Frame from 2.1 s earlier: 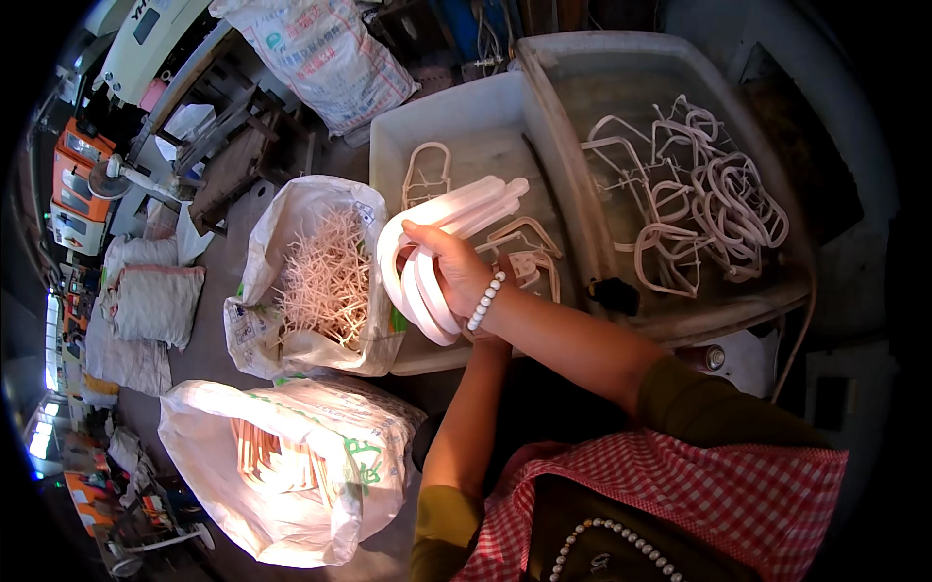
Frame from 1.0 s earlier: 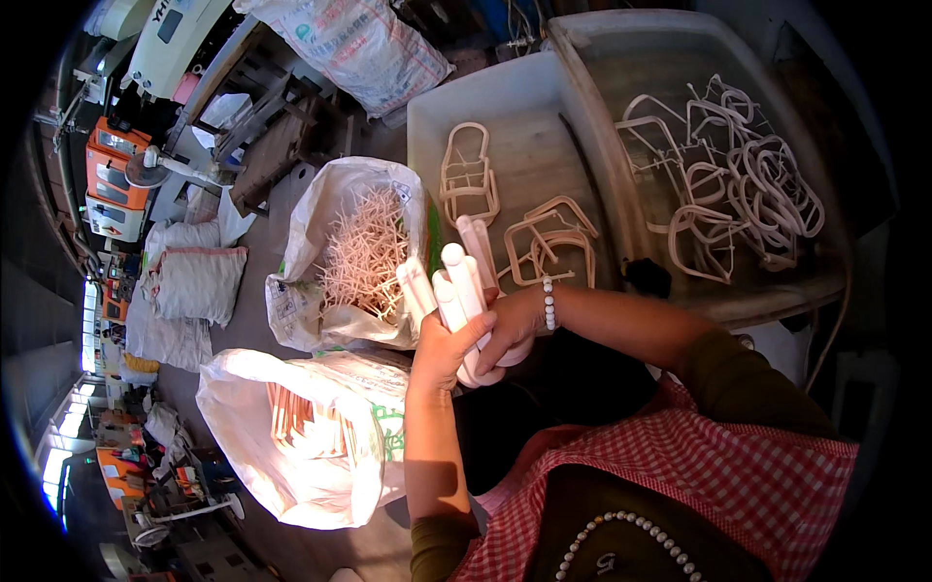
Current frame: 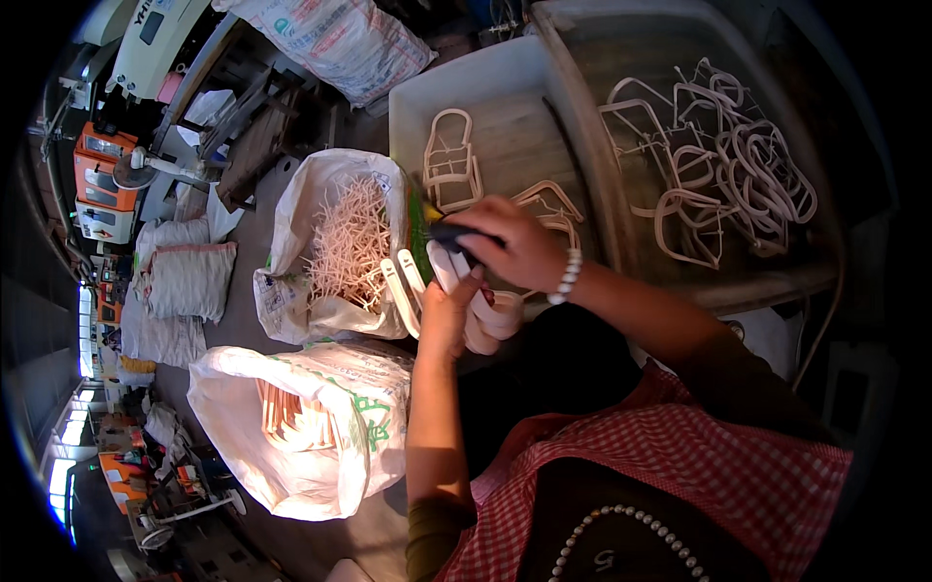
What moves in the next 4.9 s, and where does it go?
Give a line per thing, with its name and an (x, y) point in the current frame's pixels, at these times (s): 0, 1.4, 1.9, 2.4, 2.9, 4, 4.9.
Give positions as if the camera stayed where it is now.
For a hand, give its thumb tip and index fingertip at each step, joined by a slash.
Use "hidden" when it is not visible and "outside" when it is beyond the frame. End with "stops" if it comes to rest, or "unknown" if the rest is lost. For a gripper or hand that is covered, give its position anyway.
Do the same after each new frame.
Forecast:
bundle of pink plastic handles: (460, 294) (424, 322) (374, 318) (321, 372) (289, 412) (281, 454) (279, 431)
white woven sack with green lettering: (299, 426) (299, 426) (299, 426) (299, 426) (299, 426) (306, 406) (307, 393)
left hand: (478, 269)/(478, 270) (437, 307)/(435, 285) (306, 349)/(365, 321) (309, 366)/(316, 329) (240, 398)/(263, 345) (386, 475)/(369, 458) (328, 480)/(319, 465)
right hand: (476, 238)/(466, 217) (410, 289)/(400, 294) (479, 340)/(464, 350) (446, 314)/(399, 323) (286, 422)/(289, 406) (346, 472)/(326, 467) (285, 371)/(305, 354)

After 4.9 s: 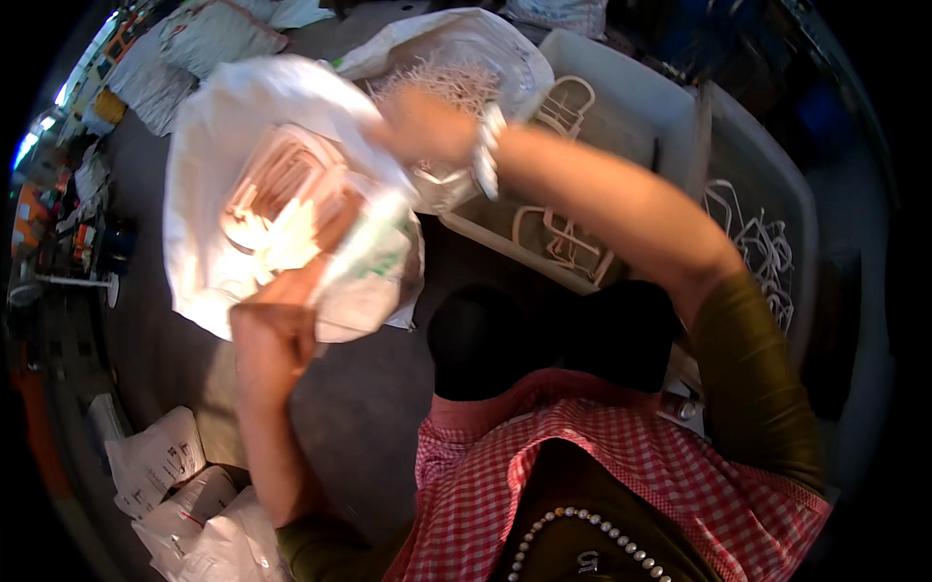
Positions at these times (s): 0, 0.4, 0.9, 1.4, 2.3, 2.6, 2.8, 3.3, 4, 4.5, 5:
white woven sack with green lettering: (291, 204) (290, 240) (268, 257) stops
bundle of pink plastic handles: hidden hidden (542, 237) (565, 207) (560, 217) (572, 197) (558, 196) (576, 188) (571, 202) (552, 195) (525, 172)
thin pink plastic sprue: hidden hidden hidden hidden (638, 116) (629, 109) (601, 145) (633, 63) (571, 111) (608, 134) (624, 125)
left hand: (304, 309)/(310, 281) (345, 332)/(294, 281) (583, 277)/(591, 242) (581, 233)/(573, 227) (539, 136)/(536, 152) (504, 130)/(510, 146) (496, 122)/(504, 137) (514, 121)/(544, 144) (592, 180)/(587, 193) (607, 255)/(598, 243) (588, 233)/(574, 222)
right hand: (356, 141)/(383, 144) (486, 119)/(490, 126) (574, 261)/(573, 255) (617, 217)/(607, 212) (648, 130)/(648, 137) (652, 121)/(647, 133) (645, 164)/(647, 171) (674, 107)/(669, 133) (574, 142)/(581, 145) (609, 141)/(608, 144) (606, 130)/(598, 129)

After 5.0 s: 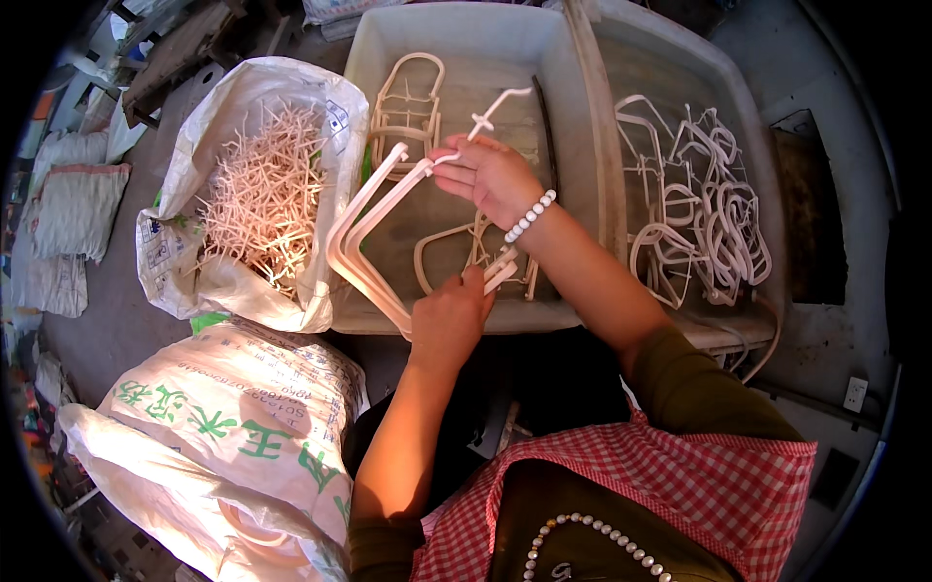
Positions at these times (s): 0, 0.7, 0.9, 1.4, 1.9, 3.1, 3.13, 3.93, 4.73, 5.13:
bundle of pink plastic handles: (382, 262) (406, 279) (400, 283) (402, 278) (443, 260) (439, 275) (444, 274) (445, 278) (422, 285) (413, 282)
thin pink plastic sprue: hidden hidden hidden hidden hidden hidden hidden (475, 175) (459, 174) (453, 174)
left hand: (492, 291)/(470, 288) (399, 263)/(417, 276) (381, 253)/(396, 253) (396, 245)/(400, 249) (462, 244)/(452, 239) (380, 234)/(415, 216) (393, 238)/(420, 219) (479, 292)/(460, 277) (423, 254)/(415, 261) (410, 247)/(405, 251)
right hand: (461, 142)/(451, 143) outside (418, 105)/(428, 101) (529, 275)/(532, 270) (464, 268)/(471, 263) (510, 145)/(514, 186) (496, 152)/(499, 192) (412, 231)/(393, 209) (415, 160)/(421, 153) (473, 247)/(466, 235)

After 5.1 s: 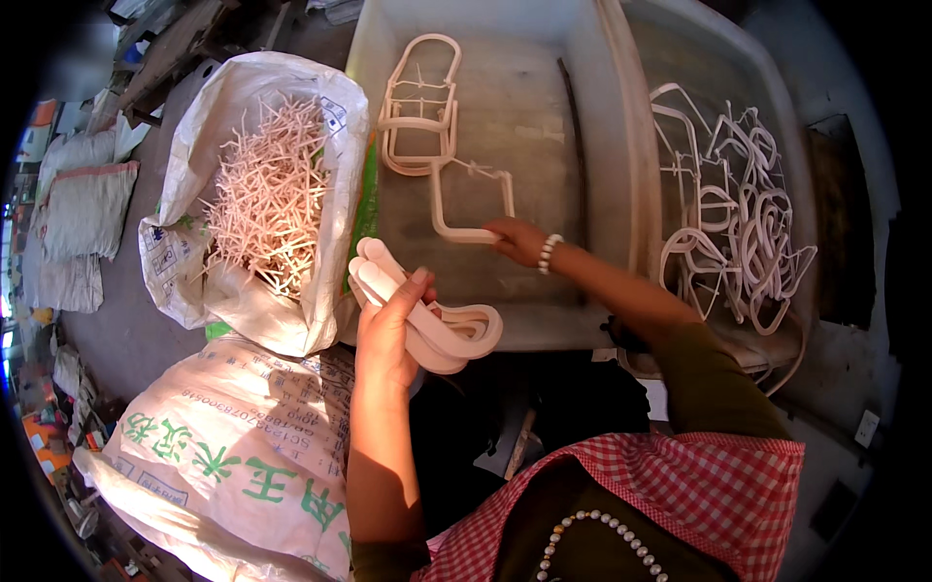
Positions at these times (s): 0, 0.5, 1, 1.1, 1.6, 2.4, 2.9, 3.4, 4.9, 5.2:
bundle of pink plastic handles: (422, 308) (436, 298) (439, 291) (433, 294) (434, 281) (438, 296) (446, 269) (402, 412) outside outside
thin pink plastic sprue: (473, 169) (454, 183) (453, 208) (457, 163) outside hidden hidden hidden hidden hidden
left hand: (419, 271)/(415, 270) (432, 290)/(425, 257) (458, 320)/(456, 286) (462, 329)/(459, 298) (491, 346)/(475, 318) (491, 314)/(473, 272) (471, 369)/(447, 317) (242, 538)/(236, 465) (283, 573)/(284, 524) (339, 540)/(386, 491)
right hand: (494, 251)/(487, 237) (554, 319)/(527, 306) (441, 215)/(431, 194) (449, 181)/(440, 182) (402, 16)/(389, 20) (463, 337)/(428, 302) (433, 381)/(405, 337) (448, 390)/(422, 400) unknown

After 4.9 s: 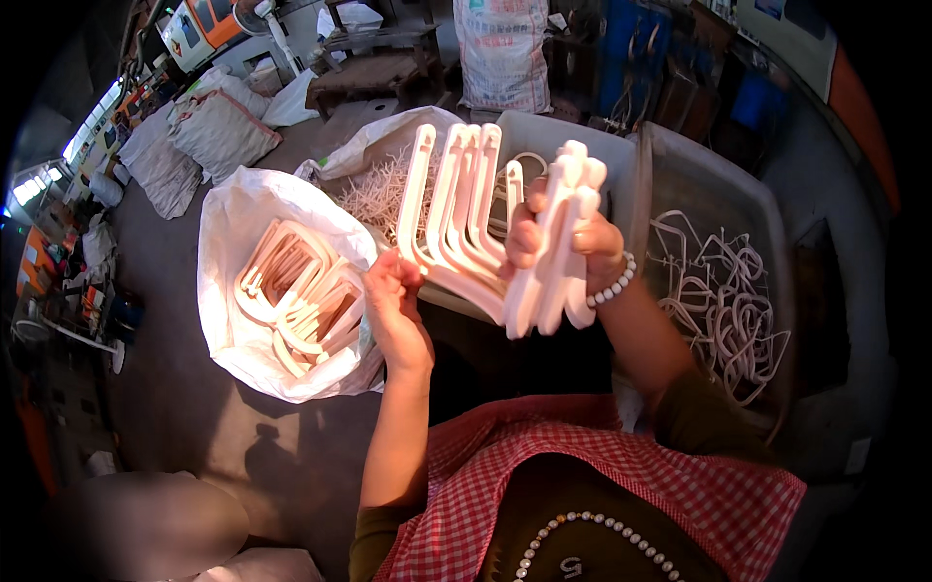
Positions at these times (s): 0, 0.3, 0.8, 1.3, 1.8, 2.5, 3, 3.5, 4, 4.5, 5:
black and yellow cloth: hidden hidden hidden hidden hidden (619, 294) (611, 332) (601, 201) (555, 200) (565, 191) (562, 202)
bundle of pink plastic handles: (502, 240) (504, 305) (502, 241) (522, 230) (525, 232) (537, 231) (540, 238) (540, 244) (536, 258) (533, 247) (530, 249)
left hand: (363, 276)/(392, 255) (427, 265)/(468, 253) (388, 230)/(458, 204) (532, 229)/(531, 221) (536, 228)/(536, 226) (544, 231)/(544, 227) (557, 247)/(551, 242) (555, 257)/(549, 250) (554, 256)/(547, 249) (550, 252)/(543, 242) (546, 252)/(538, 241)
right hand: (593, 234)/(538, 199) (683, 243)/(648, 211) (598, 164)/(517, 161) (563, 192)/(550, 189) (549, 223)/(538, 216) (557, 232)/(551, 220) (609, 346)/(617, 323) (616, 215)/(609, 210) (556, 225)/(562, 215) (564, 208)/(566, 208) (562, 219)/(566, 208)

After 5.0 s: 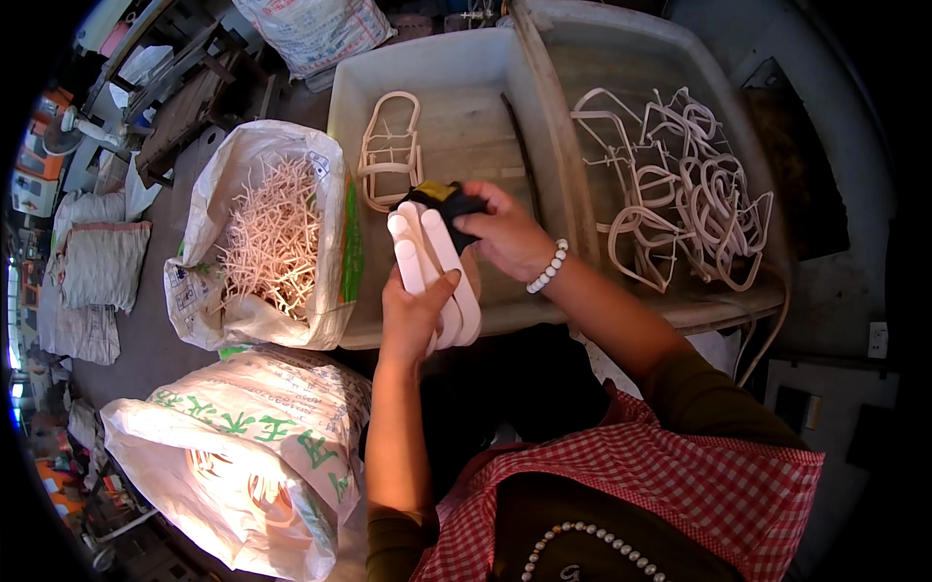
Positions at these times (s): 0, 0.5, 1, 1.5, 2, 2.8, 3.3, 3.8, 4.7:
black and yellow cloth: (446, 207) (418, 217) (425, 237) (425, 243) (434, 193) (435, 237) (584, 314) (591, 332) (616, 407)
bundle of pink plastic handles: (434, 276) (447, 292) (444, 302) (448, 306) (446, 292) (401, 280) (383, 274) (408, 286) (331, 406)
left hand: (456, 273)/(440, 255) (467, 289)/(452, 265) (475, 298)/(460, 281) (479, 301)/(463, 280) (472, 296)/(457, 270) (428, 282)/(403, 254) (413, 279)/(378, 253) (425, 287)/(403, 261) (298, 395)/(320, 370)
right hand: (459, 212)/(456, 189) (444, 223)/(420, 208) (423, 250)/(422, 233) (428, 248)/(428, 232) (444, 174)/(439, 173) (428, 226)/(423, 213) (583, 325)/(584, 307) (460, 317)/(434, 261) (432, 312)/(421, 298)

